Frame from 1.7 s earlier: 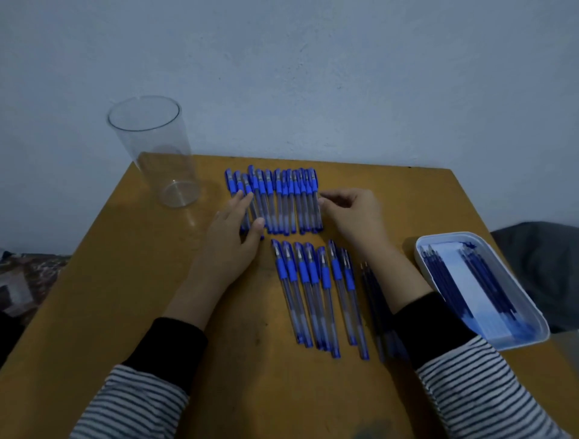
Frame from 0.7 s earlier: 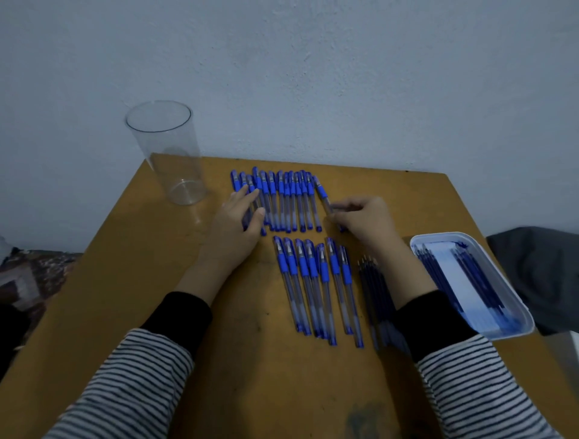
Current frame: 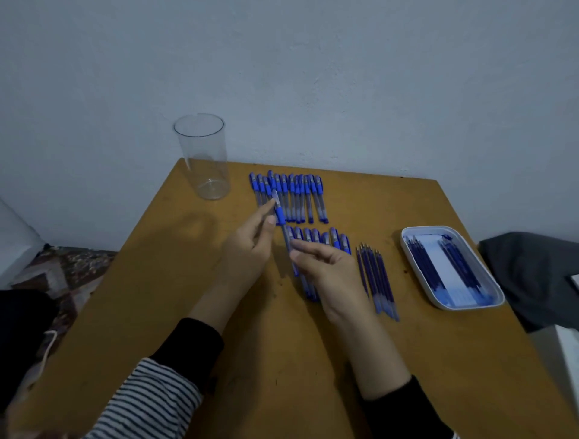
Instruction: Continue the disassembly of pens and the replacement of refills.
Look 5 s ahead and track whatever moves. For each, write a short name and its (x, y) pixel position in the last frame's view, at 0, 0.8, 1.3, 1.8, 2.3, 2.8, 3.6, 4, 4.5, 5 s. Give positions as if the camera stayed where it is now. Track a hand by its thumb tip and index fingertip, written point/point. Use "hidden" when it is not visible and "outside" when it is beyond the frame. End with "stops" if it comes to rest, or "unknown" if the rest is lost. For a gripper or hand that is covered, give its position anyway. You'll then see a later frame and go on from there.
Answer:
blue gel pen with clear barrel: (286, 234) (252, 286) (256, 309) (253, 313) (255, 312) (257, 307) (256, 312) (254, 312) (255, 311) (218, 297)
clear pen cap with blue clip: (276, 200) (277, 271) (283, 293) (277, 298) (279, 296) (284, 293) (281, 298) (280, 298) (281, 295) (266, 291)
left hand: (272, 218)/(274, 199) (263, 287)/(263, 270) (268, 309)/(269, 286) (267, 308)/(270, 292) (263, 310)/(266, 283) (266, 312)/(268, 289) (264, 308)/(273, 290) (263, 308)/(268, 296) (261, 309)/(263, 278) (231, 289)/(225, 273)
right hand: (292, 255)/(291, 241) (287, 281)/(296, 254) (284, 289)/(289, 277) (287, 290)/(288, 283) (286, 288)/(285, 283) (282, 290)/(291, 276) (286, 291)/(293, 294) (286, 289)/(291, 292) (288, 282)/(294, 282) (275, 294)/(275, 291)

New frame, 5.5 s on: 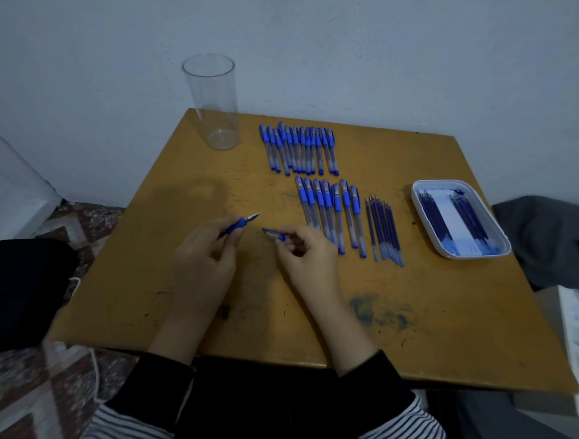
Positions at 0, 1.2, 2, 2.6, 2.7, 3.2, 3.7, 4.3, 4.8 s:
blue gel pen with clear barrel: (224, 233) (245, 250) (246, 250) (248, 250) (248, 250) (241, 247) (240, 248) (240, 249) (245, 251)
silver pen tip cone: (253, 216) (273, 242) (278, 238) (281, 239) (282, 238) (300, 235) (287, 246) stops
left hand: (237, 230)/(237, 216) (254, 247)/(262, 237) (257, 248)/(260, 234) (257, 249)/(261, 235) (257, 248)/(262, 234) (251, 244)/(254, 231) (250, 244)/(253, 230) (253, 246)/(255, 231) (256, 250)/(260, 235)
right hand: (282, 240)/(277, 229) (278, 243)/(271, 239) (278, 241)/(277, 225) (277, 243)/(274, 229) (276, 240)/(274, 231) (298, 238)/(292, 230) (290, 249)/(282, 243) (289, 253)/(283, 243) (284, 246)/(282, 227)

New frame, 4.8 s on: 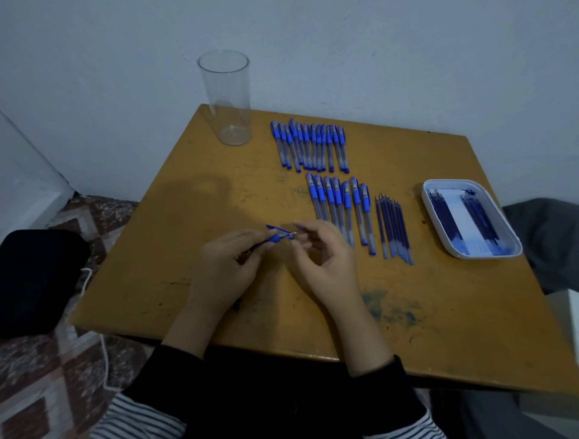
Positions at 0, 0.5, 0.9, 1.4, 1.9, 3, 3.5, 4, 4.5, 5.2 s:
blue gel pen with clear barrel: (257, 245) (257, 245) (256, 243) (256, 241) (316, 233) (350, 239) (371, 234) (377, 238) stops
blue ink refill: (289, 234) (296, 230) (299, 226) (327, 217) (427, 242) (411, 241) (419, 243) stops
left hand: (267, 244)/(271, 230) (267, 242)/(270, 228) (267, 241)/(268, 226) (266, 240)/(268, 223) (325, 231)/(330, 215) (361, 237)/(366, 220) (384, 232)/(389, 216) (390, 237)/(395, 219) stops
right hand: (295, 241)/(293, 222) (322, 225)/(317, 220) (311, 229)/(309, 215) (344, 213)/(353, 196) (430, 221)/(430, 197) (409, 226)/(407, 211) (441, 220)/(435, 208) (468, 222)/(460, 216) (463, 227)/(457, 218) (472, 221)/(459, 213)

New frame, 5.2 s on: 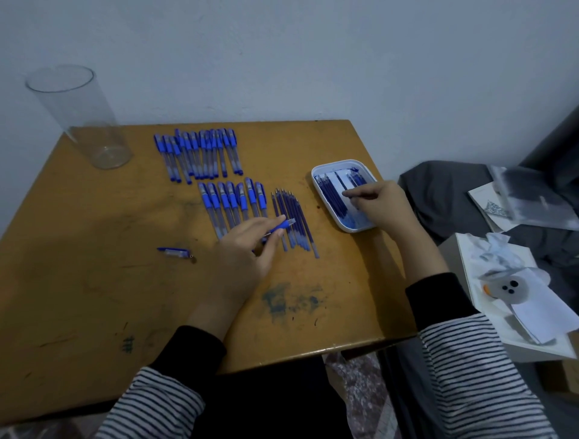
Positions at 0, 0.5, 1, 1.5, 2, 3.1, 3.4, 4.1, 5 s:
blue gel pen with clear barrel: (268, 234) (267, 235) (267, 235) (263, 232) (262, 232) (248, 234) (206, 243) (138, 265) (144, 269)
silver pen tip cone: (193, 259) (193, 259) (193, 259) (193, 259) (193, 259) (193, 259) (193, 258) (193, 257) (201, 246)
blue ink refill: (347, 193) (322, 193) (318, 198) (311, 197) (304, 204) (275, 215) (234, 220) (171, 241) (177, 244)
left hand: (279, 230)/(280, 213) (277, 231)/(279, 213) (278, 231)/(279, 212) (272, 228)/(271, 209) (271, 227)/(270, 210) (260, 227)/(258, 209) (214, 234)/(213, 218) (148, 258)/(148, 242) (153, 262)/(155, 247)
right hand: (355, 197)/(343, 192) (318, 201)/(320, 188) (314, 203)/(318, 192) (304, 210)/(312, 192) (304, 208)/(308, 195) (284, 219)/(280, 205) (260, 228)/(256, 211) (189, 261)/(194, 246) (201, 251)/(197, 240)

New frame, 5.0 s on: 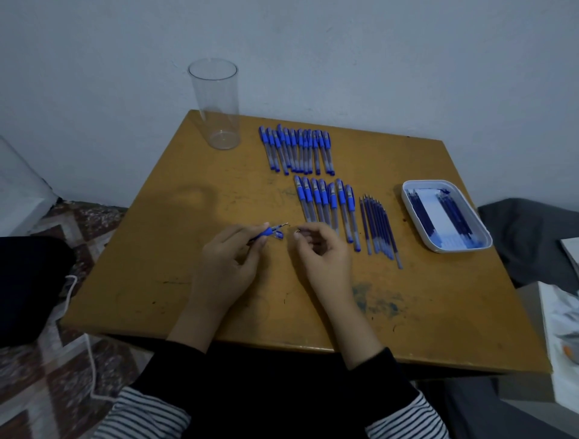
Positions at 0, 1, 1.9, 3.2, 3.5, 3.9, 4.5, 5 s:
blue gel pen with clear barrel: (252, 240) (258, 246) (259, 247) (260, 249) (260, 250) (258, 248) (234, 236) (233, 239)
silver pen tip cone: (298, 232) (285, 237) (291, 238) (287, 241) (288, 241) (289, 239) (262, 220) (262, 220)
left hand: (260, 236)/(264, 223) (265, 244)/(272, 233) (264, 244)/(269, 233) (265, 248)/(269, 236) (267, 249)/(271, 237) (266, 246)/(269, 236) (241, 233)/(245, 222) (245, 236)/(246, 222)
right hand: (298, 236)/(296, 226) (290, 239)/(286, 233) (288, 243)/(283, 233) (288, 242)/(285, 236) (287, 242)/(285, 239) (288, 240)/(286, 230) (276, 237)/(278, 220) (284, 231)/(280, 224)

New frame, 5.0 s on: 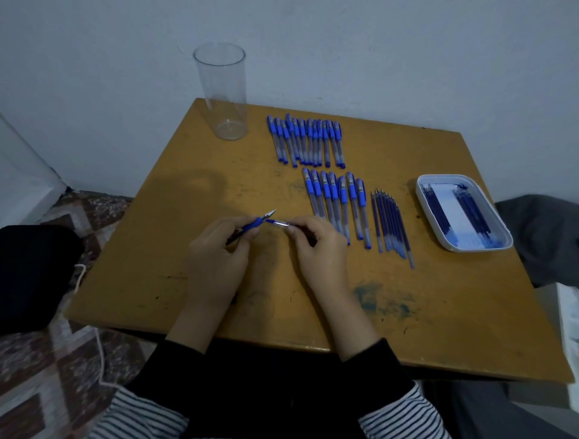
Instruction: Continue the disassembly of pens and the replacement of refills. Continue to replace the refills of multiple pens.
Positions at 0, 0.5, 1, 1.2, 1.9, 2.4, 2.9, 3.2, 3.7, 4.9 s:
blue gel pen with clear barrel: (239, 234) (245, 235) (253, 237) (251, 236) (252, 238) (254, 238) (271, 227) (304, 217) (310, 201) (305, 206)
clear pen cap with blue clip: (280, 224) (287, 216) (285, 218) (282, 217) (283, 221) (284, 220) (301, 202) (311, 177) (304, 168) (301, 173)
left hand: (251, 231)/(253, 217) (254, 233)/(258, 221) (260, 235)/(262, 225) (259, 233)/(261, 221) (257, 235)/(261, 222) (260, 234)/(264, 221) (266, 225)/(271, 206) (266, 209)/(263, 185) (277, 177)/(265, 155) (284, 152)/(281, 138)
right hand: (292, 226)/(288, 219) (303, 221)/(300, 209) (296, 221)/(295, 206) (291, 222)/(294, 209) (288, 225)/(292, 218) (290, 228)/(294, 215) (307, 203)/(309, 191) (314, 174)/(312, 166) (301, 157)/(299, 154) (348, 139)/(347, 136)

